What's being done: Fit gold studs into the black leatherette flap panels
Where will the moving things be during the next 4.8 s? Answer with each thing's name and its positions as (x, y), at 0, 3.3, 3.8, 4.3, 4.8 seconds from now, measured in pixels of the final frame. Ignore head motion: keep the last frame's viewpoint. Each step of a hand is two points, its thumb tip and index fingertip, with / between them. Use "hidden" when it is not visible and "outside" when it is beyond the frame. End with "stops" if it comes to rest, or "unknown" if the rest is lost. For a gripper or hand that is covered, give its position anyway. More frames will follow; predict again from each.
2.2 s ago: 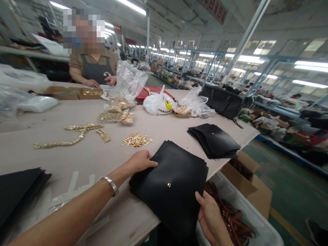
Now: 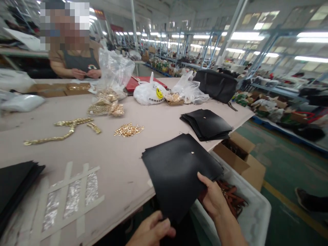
stack of studded black panels: (180, 171) (163, 143) stops

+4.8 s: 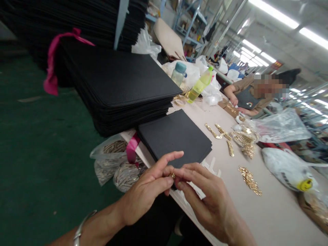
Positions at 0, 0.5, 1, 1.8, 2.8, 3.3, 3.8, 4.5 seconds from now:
black leatherette panel: (175, 139) (175, 139) (175, 139) (166, 166) (156, 177) (174, 175) (226, 190) (233, 195)
handful of gold studs: (172, 176) (163, 182) (160, 184) hidden hidden hidden hidden hidden
left hand: (173, 179)/(182, 155) (169, 181)/(176, 158) (163, 183)/(173, 161) (155, 165)/(157, 163) (147, 175)/(150, 179) unknown
right hand: (182, 185)/(170, 177) (174, 187)/(168, 190) (169, 186)/(167, 190) (174, 155)/(169, 156) (162, 171)/(162, 172) (193, 177)/(197, 172) unknown

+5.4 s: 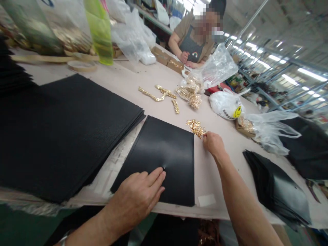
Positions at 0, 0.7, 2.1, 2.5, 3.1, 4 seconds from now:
black leatherette panel: (161, 159) (161, 159) (154, 151) (169, 165) (230, 179) (235, 175)
handful of gold studs: hidden hidden hidden hidden (151, 196) outside
gold stud cap: hidden (167, 168) (161, 163) (165, 177) (230, 180) hidden
right hand: (205, 137)/(203, 138) (166, 170)/(164, 172) (189, 149)/(199, 144) (195, 172)/(195, 174) (268, 200)/(275, 200) (94, 203)/(91, 213)

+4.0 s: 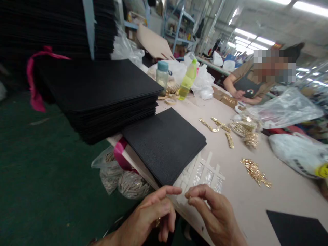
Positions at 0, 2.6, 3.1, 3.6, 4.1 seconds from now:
black leatherette panel: (165, 143) (244, 195) (216, 192) (217, 192) (219, 191)
gold stud post: (188, 199) hidden hidden hidden (222, 200)
right hand: (192, 197)/(189, 203) (266, 203)/(262, 200) (267, 191)/(260, 183) (264, 182)/(261, 182) (236, 196)/(232, 195)

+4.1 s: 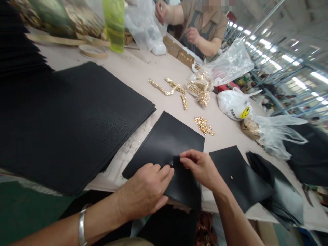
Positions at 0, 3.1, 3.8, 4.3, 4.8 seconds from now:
black leatherette panel: (169, 157) (220, 164) stops
gold stud cap: (180, 158) hidden (244, 226) hidden hidden
left hand: (165, 193)/(173, 172) (135, 203)/(146, 159) (83, 217)/(86, 163) unknown
right hand: (184, 156)/(181, 156) (229, 191)/(231, 179) (75, 234)/outside unknown

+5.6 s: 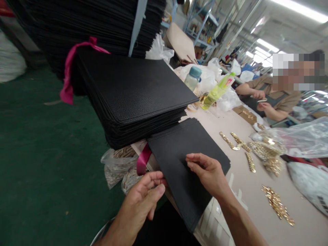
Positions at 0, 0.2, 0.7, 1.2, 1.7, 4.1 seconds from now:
black leatherette panel: (189, 164) (189, 167) (188, 165) (185, 167) (183, 169) (227, 230)
gold stud post: hidden (189, 163) (189, 161) (192, 163) (194, 165) (235, 233)
left hand: (163, 181)/(164, 177) (176, 176)/(175, 173) (180, 164)/(171, 180) (181, 166)/(178, 182) (180, 168)/(174, 187) outside/(237, 245)
right hand: (187, 163)/(186, 158) (187, 164)/(188, 159) (189, 163)/(190, 158) (193, 163)/(194, 158) (195, 167)/(197, 161) (286, 217)/(284, 219)

